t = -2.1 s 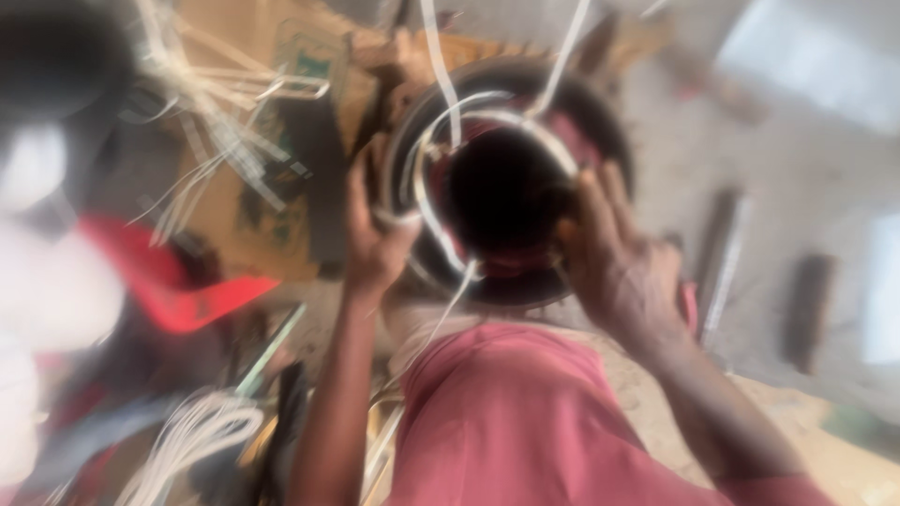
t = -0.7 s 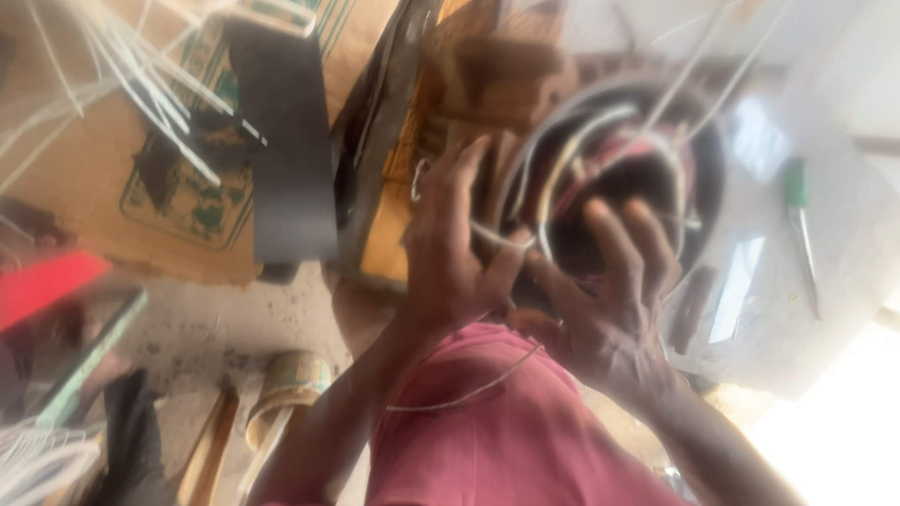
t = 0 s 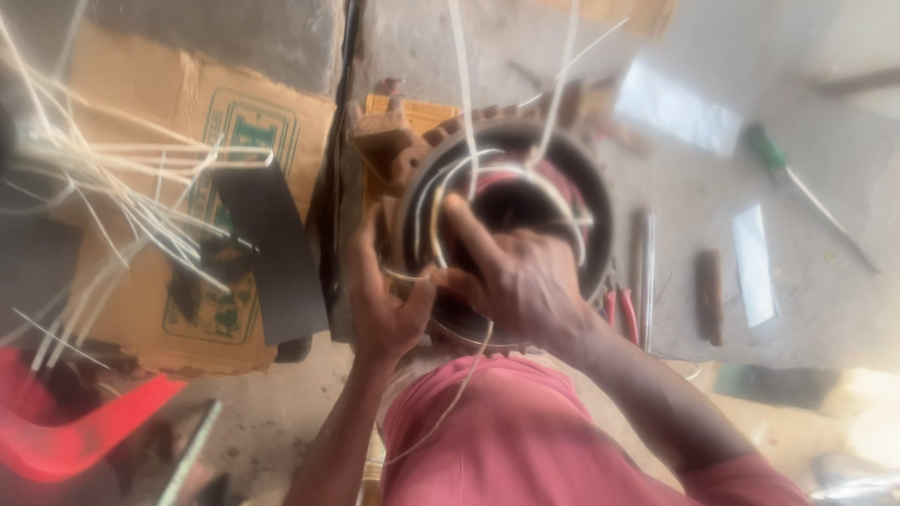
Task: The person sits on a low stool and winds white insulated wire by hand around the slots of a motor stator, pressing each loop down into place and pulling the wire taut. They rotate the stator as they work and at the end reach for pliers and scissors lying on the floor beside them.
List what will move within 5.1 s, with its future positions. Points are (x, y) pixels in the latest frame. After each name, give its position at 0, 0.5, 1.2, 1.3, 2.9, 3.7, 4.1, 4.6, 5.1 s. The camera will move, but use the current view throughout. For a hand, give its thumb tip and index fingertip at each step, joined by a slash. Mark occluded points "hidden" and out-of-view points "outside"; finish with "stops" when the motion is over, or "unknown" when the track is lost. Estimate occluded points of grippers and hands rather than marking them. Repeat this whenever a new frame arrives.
white insulated lead wire: (567, 63) (567, 63) (567, 63) (567, 63) (567, 63) (571, 51) (575, 38) (549, 26) (563, 9)
left hand: (425, 267)/(376, 207) (414, 260)/(364, 200) (416, 255)/(370, 197) (417, 253)/(376, 195) (430, 269)/(377, 206) outside/(580, 45) (585, 18)/(564, 41) outside/(548, 48) (561, 21)/(575, 22)
right hand: (441, 267)/(453, 203) (516, 150)/(505, 160) (557, 208)/(569, 207) (558, 205)/(571, 204) (532, 168)/(513, 155) outside/(633, 2) outside (576, 34)/(597, 30) (529, 92)/(574, 23)

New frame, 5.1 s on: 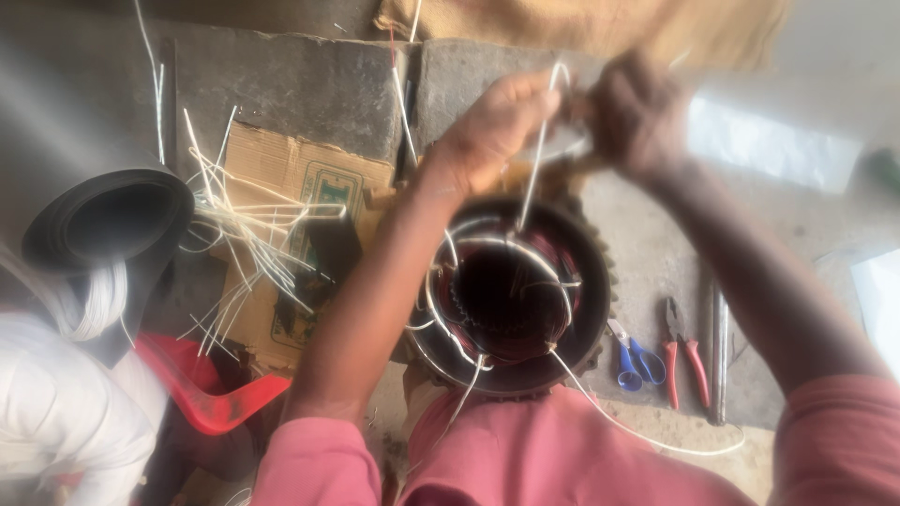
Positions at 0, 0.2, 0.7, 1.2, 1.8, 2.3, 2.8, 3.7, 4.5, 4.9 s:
white insulated lead wire: (551, 91) (550, 109) (516, 176) (511, 172) (526, 187) stops
white insulated lead wire: (450, 424) (450, 424) (450, 424) (450, 424) (450, 424) (450, 424) (450, 424) (475, 352) (466, 413) (501, 381)
left hand: (560, 97)/(580, 92) (565, 97)/(572, 93) (539, 247)/(519, 212) (506, 234)/(508, 190) (499, 229)/(488, 207) (515, 205)/(512, 190) (530, 199)/(536, 196) (502, 208)/(505, 197) (481, 455)/(482, 420) (528, 409)/(519, 398)
right hand: (549, 152)/(588, 88) (547, 134)/(556, 77) (487, 163)/(508, 160) (471, 169)/(482, 168) (619, 180)/(615, 159) (592, 276)/(581, 251) (545, 355)/(568, 326) (447, 375)/(437, 358) (475, 459)/(484, 421) (682, 466)/(669, 439)

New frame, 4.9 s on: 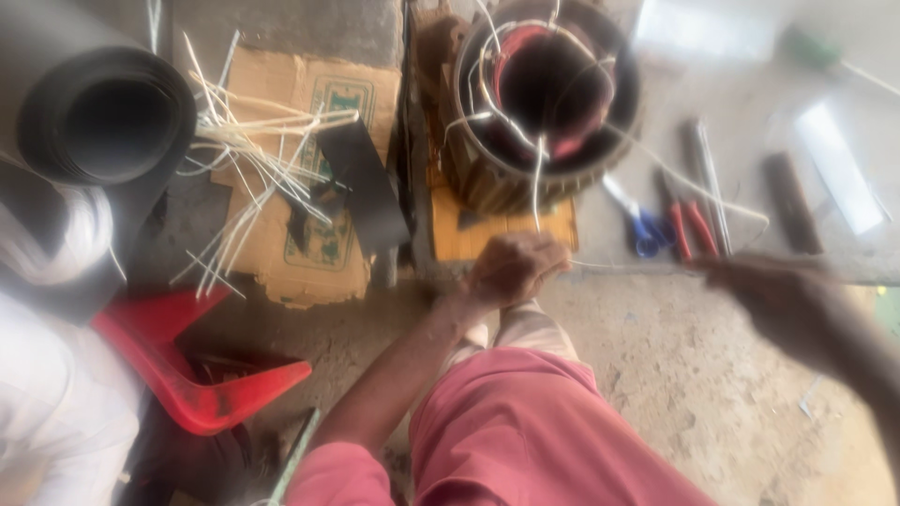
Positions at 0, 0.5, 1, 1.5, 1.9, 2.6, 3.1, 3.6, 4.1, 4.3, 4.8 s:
white insulated lead wire: (539, 239) (542, 216) (560, 188) (577, 183) (594, 206) (571, 97) (529, 132) (526, 142) (527, 148) (531, 158) (526, 147)
left hand: (569, 262)/(556, 262) (574, 217)/(579, 232) (571, 208)/(582, 219) (588, 194)/(605, 191) (607, 223)/(612, 203) (548, 122)/(552, 111) (545, 146)/(529, 122) (548, 146)/(537, 141) (548, 164)/(541, 161) (555, 171)/(546, 170) (548, 148)/(540, 144)
right hand: (720, 281)/(701, 270) (690, 186)/(678, 183) (637, 222)/(626, 218) (594, 227)/(584, 229) (618, 223)/(602, 227) (587, 81)/(577, 46) (518, 112)/(527, 114) (521, 142)/(528, 143) (528, 160)/(534, 162) (530, 160)/(534, 162) (521, 154)/(522, 156)

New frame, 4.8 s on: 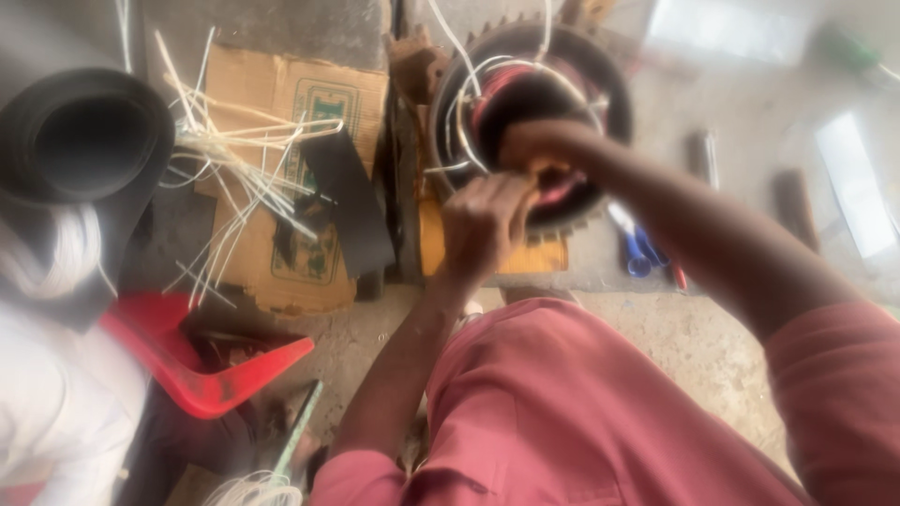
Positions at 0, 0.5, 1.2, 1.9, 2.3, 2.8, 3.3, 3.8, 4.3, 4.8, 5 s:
white insulated lead wire: (515, 173) (506, 179) (525, 189) stops
left hand: (535, 183)/(527, 176) (534, 183)/(517, 187) (494, 150)/(490, 145) (453, 187)/(373, 174) (472, 185)/(404, 161) (470, 187)/(414, 151) (480, 193)/(426, 156) (472, 197)/(423, 161) (466, 200)/(416, 159) (467, 177)/(433, 145) (464, 176)/(423, 144)
right hand: (513, 169)/(516, 168) (509, 175)/(508, 173) (586, 177)/(571, 157) (660, 169)/(656, 145) (528, 200)/(514, 185) (516, 209)/(497, 186) (516, 217)/(497, 177) (541, 155)/(527, 119) (638, 82)/(606, 86) (630, 139)/(647, 144) (620, 135)/(646, 137)

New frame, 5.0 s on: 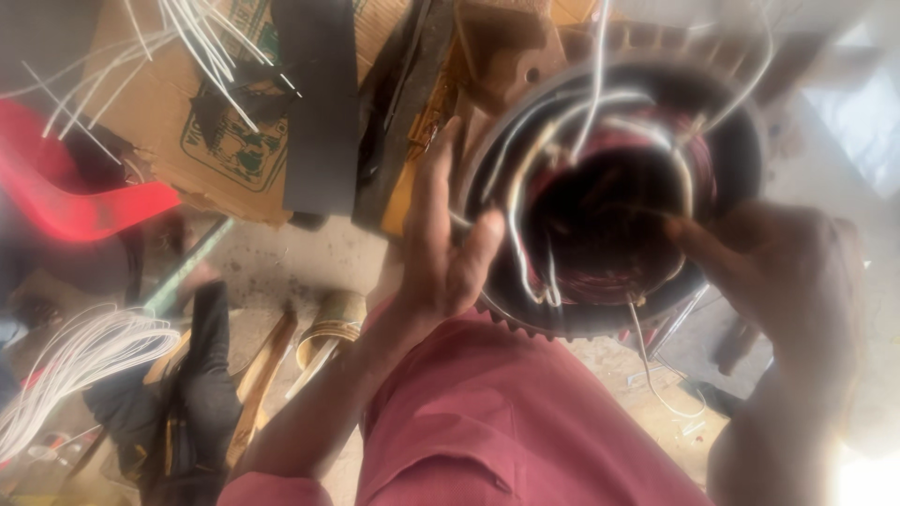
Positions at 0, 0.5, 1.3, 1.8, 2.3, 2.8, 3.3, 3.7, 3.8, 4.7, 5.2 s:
left hand: (485, 204)/(452, 129) (473, 211)/(439, 120) (469, 198)/(443, 99) (482, 191)/(477, 102) (484, 189)/(478, 102) (474, 182)/(465, 90) (474, 183)/(468, 98) (474, 184)/(461, 90) (474, 184)/(462, 91) (487, 178)/(473, 85) (491, 176)/(476, 83)
right hand: (686, 233)/(708, 246) (646, 226)/(670, 242) (434, 326)/(491, 220) (431, 315)/(496, 210) (430, 303)/(501, 204) (503, 231)/(577, 114) (747, 160)/(709, 113) (694, 244)/(682, 208) (690, 249)/(679, 210) (703, 195)/(708, 210) (450, 293)/(505, 214)

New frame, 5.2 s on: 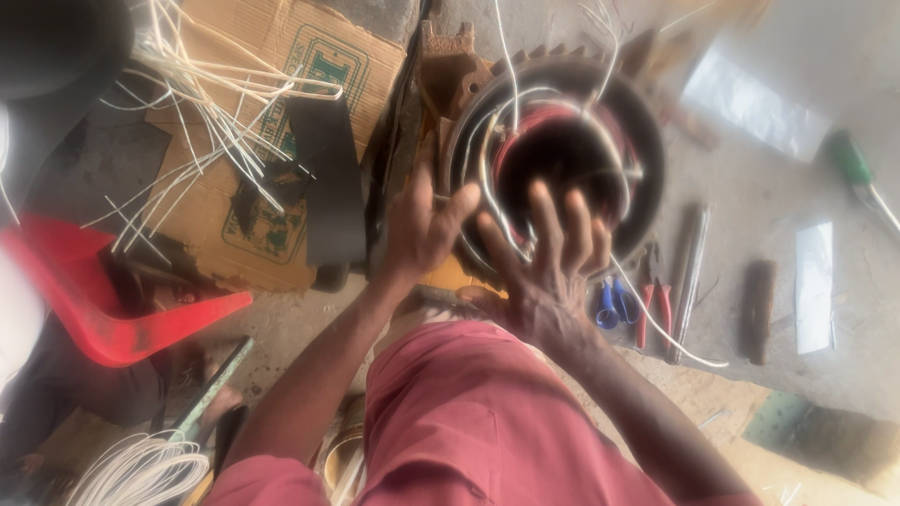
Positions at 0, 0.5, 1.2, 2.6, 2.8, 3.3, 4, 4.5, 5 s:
left hand: (469, 184)/(444, 130) (464, 190)/(445, 138) (459, 193)/(441, 135) (459, 187)/(425, 130) (458, 189)/(424, 131) (459, 187)/(419, 129) (464, 189)/(427, 132) stops
right hand: (457, 289)/(488, 216) (487, 212)/(509, 145) (634, 120)/(604, 127) (554, 190)/(592, 169) (460, 283)/(485, 221) (452, 284)/(469, 221) (481, 215)/(501, 147) (562, 157)/(574, 107) (642, 178)/(631, 178)

